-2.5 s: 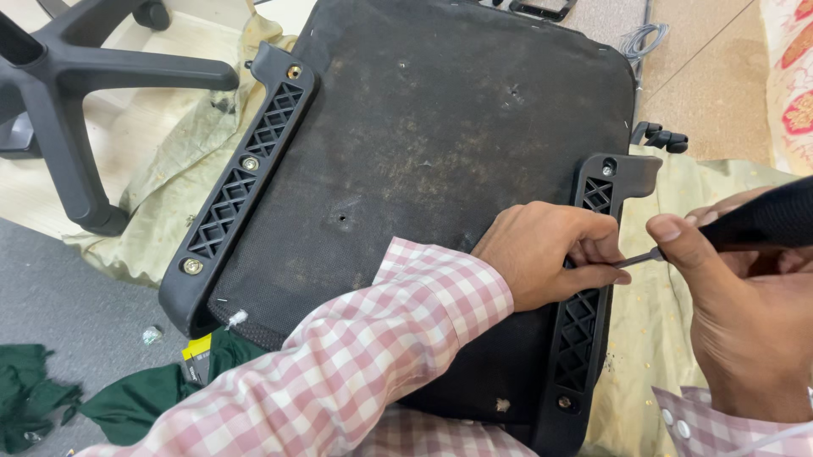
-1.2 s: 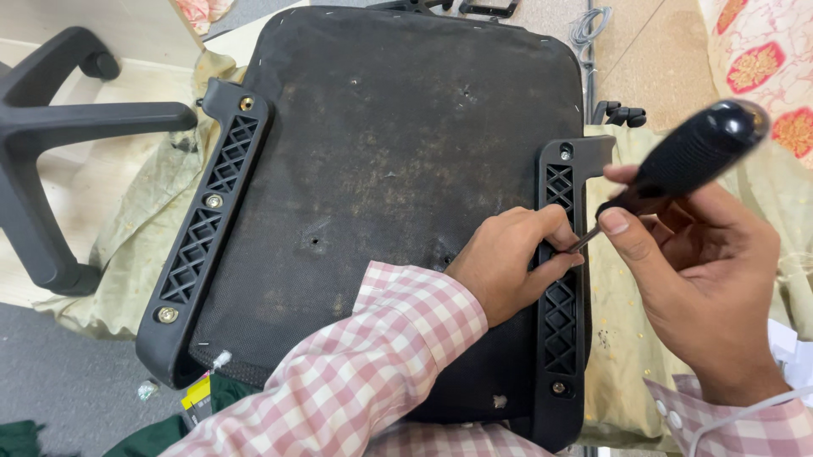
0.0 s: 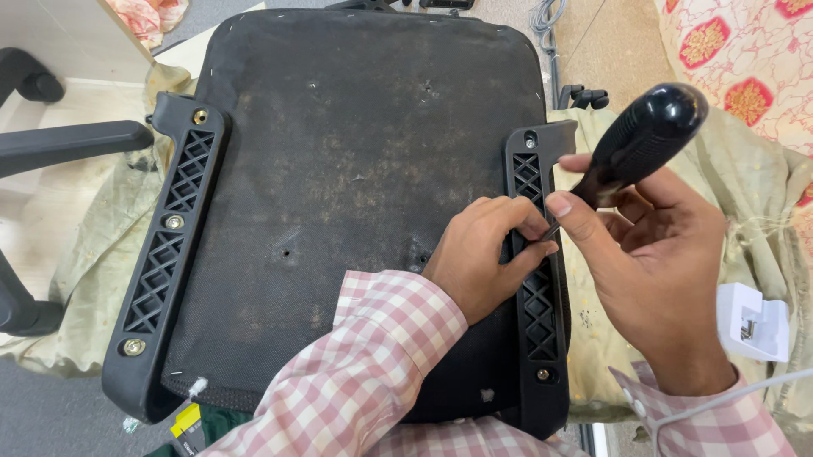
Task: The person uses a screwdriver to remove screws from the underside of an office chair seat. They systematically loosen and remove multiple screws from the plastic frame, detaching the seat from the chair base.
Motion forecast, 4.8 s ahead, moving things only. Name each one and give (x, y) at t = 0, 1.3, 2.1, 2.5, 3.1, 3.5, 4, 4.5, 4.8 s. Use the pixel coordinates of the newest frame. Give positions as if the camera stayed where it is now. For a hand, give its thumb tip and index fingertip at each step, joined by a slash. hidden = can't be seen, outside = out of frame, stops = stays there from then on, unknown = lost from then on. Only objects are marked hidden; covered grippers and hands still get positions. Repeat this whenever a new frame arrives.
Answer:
black-handled screwdriver: (610, 170) (680, 195) (654, 183) (653, 177) (641, 154) (641, 149) (636, 169) (630, 149) (627, 144)
left hand: (550, 251)/(537, 235) (555, 252)/(538, 245) (563, 252)/(528, 247) (563, 255)/(532, 240) (533, 271)/(529, 230) (522, 280)/(513, 192) (494, 272)/(481, 197) (490, 271)/(480, 196) (493, 268)/(486, 201)
right hand: (565, 208)/(579, 173) (585, 193)/(622, 192) (572, 178)/(583, 156) (577, 189)/(614, 198) (576, 150)/(593, 134) (610, 170)/(645, 115) (600, 186)/(635, 150) (597, 164)/(603, 137) (609, 161)/(649, 113)

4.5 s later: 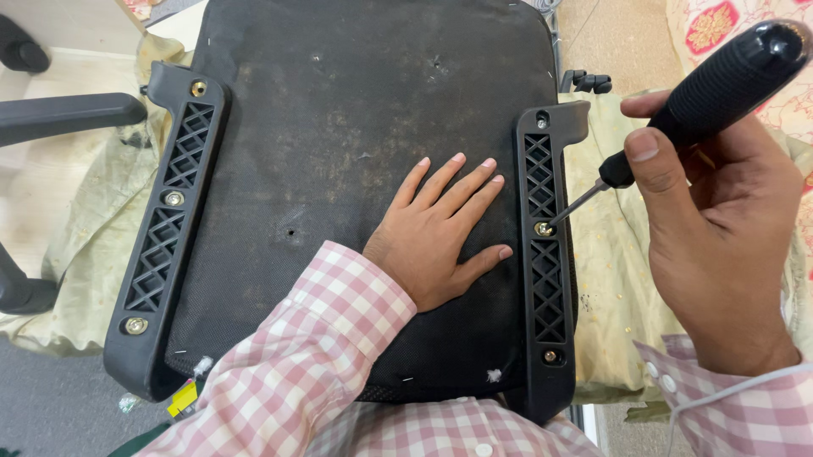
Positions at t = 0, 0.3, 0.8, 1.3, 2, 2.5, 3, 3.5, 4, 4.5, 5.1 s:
black-handled screwdriver: (671, 127) (667, 121) (686, 126) (701, 145) (664, 138) (669, 157) (663, 133) (678, 149) (670, 137) (656, 133) (642, 129)
left hand: (506, 255)/(496, 178) (510, 252)/(503, 183) (577, 223)/(582, 214) (577, 232)/(585, 222) (565, 241)/(563, 209) (580, 245)/(579, 232) (585, 233)/(575, 207) (575, 241)/(553, 215) (586, 240)/(575, 208) (572, 234)/(569, 217) (579, 237)/(555, 210)
right hand: (635, 143)/(640, 114) (647, 140)/(693, 88) (657, 149)/(699, 74) (637, 155)/(661, 98) (614, 147)/(624, 97) (605, 131)/(610, 94) (603, 142)/(605, 105) (599, 141)/(594, 118) (599, 142)/(591, 119) (593, 146)/(588, 123) (592, 150)/(585, 125)

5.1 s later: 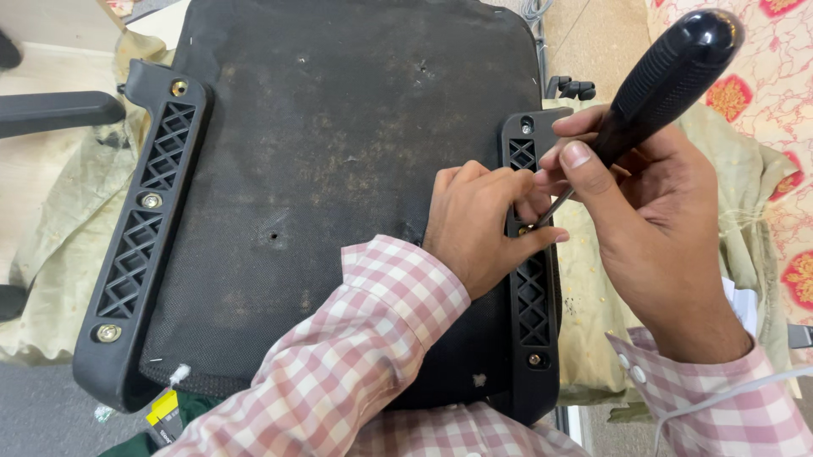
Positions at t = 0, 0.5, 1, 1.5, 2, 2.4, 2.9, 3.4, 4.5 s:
black-handled screwdriver: (619, 132) (639, 126) (641, 128) (654, 133) (713, 201) (685, 154) (677, 150) (662, 127) (648, 130)
brass screw: (526, 230) (526, 232) (536, 225) (539, 228) (536, 222) (549, 226) (549, 229) (545, 234) hidden
left hand: (560, 238)/(538, 211) (547, 256)/(542, 213) (540, 238)/(544, 212) (550, 236)/(539, 214) (570, 231)/(548, 218) (574, 233)/(543, 221) (577, 240)/(544, 214) (577, 239)/(559, 212) (575, 240)/(530, 228)
right hand: (572, 152)/(566, 128) (593, 162)/(610, 121) (620, 146)/(657, 103) (631, 148)/(667, 114) (606, 146)/(636, 130) (616, 125)/(633, 110) (604, 128)/(643, 75) (611, 119)/(634, 74) (585, 147)/(603, 97)

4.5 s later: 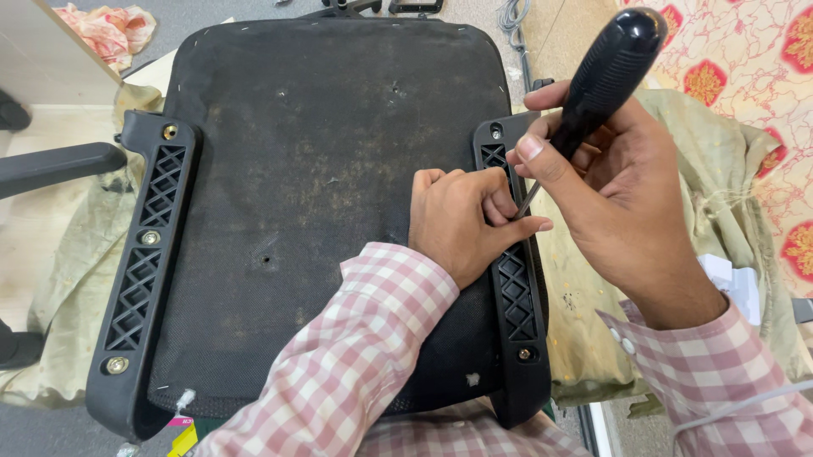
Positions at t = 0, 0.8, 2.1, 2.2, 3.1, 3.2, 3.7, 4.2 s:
black-handled screwdriver: (577, 124) (562, 108) (554, 109) (550, 119) (534, 125) (553, 126) (597, 132) (594, 124)
left hand: (543, 233)/(500, 226) (515, 241)/(505, 223) (510, 243)/(503, 228) (510, 243)/(503, 226) (510, 224)/(509, 209) (517, 227)/(506, 213) (545, 226)/(535, 192) (549, 219)/(527, 193)
right hand: (524, 146)/(534, 99) (557, 138)/(568, 100) (533, 131)/(543, 104) (514, 138)/(536, 102) (513, 172)/(511, 122) (513, 164)/(516, 114) (538, 132)/(549, 92) (543, 119)/(550, 86)

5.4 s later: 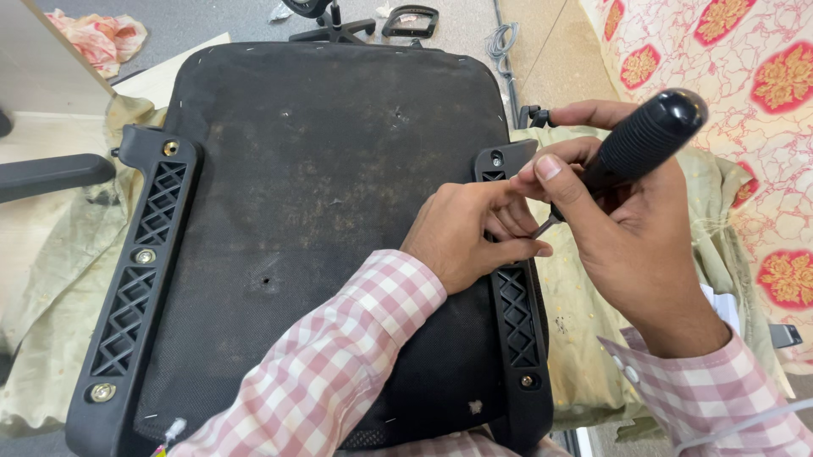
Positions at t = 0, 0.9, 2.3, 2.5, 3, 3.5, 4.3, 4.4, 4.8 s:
black-handled screwdriver: (603, 171) (579, 168) (624, 165) (601, 160) (620, 180) (610, 169) (617, 169) (627, 178) (616, 168)
left hand: (530, 256)/(522, 229) (549, 247)/(536, 219) (564, 249)/(527, 238) (572, 244)/(522, 233) (554, 234)/(549, 208) (571, 230)/(534, 226) (556, 244)/(559, 223) (536, 261)/(512, 241) (540, 251)/(510, 236)
right hand: (547, 164)/(558, 116) (535, 170)/(547, 123) (571, 154)/(608, 96) (609, 120)/(655, 81) (638, 107)/(676, 37) (614, 115)/(682, 56) (637, 107)/(680, 80) (643, 102)/(681, 80) (638, 102)/(667, 91)

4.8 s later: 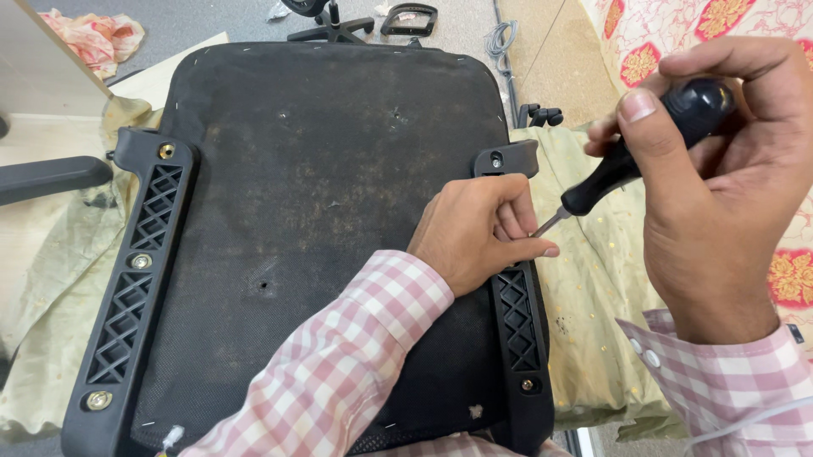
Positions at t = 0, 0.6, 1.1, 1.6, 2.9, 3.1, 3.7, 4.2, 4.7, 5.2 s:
black-handled screwdriver: (615, 170) (619, 175) (616, 178) (619, 170) (617, 178) (619, 187) (612, 187) (618, 182) (614, 199) (656, 198)
left hand: (539, 253)/(509, 238) (550, 250)/(541, 228) (544, 256)/(528, 239) (532, 263)/(513, 238) (563, 271)/(552, 218) (557, 252)/(554, 225) (554, 267)/(525, 238) (568, 268)/(556, 207) (551, 260)/(556, 236) (507, 271)/(509, 257)
right hand: (637, 104)/(666, 93) (627, 94)/(656, 89) (626, 105)/(660, 91) (639, 102)/(671, 83) (628, 98)/(653, 90) (631, 102)/(658, 89) (625, 109)/(656, 91) (624, 107)/(654, 86) (631, 102)/(655, 92) (696, 92)/(725, 71)

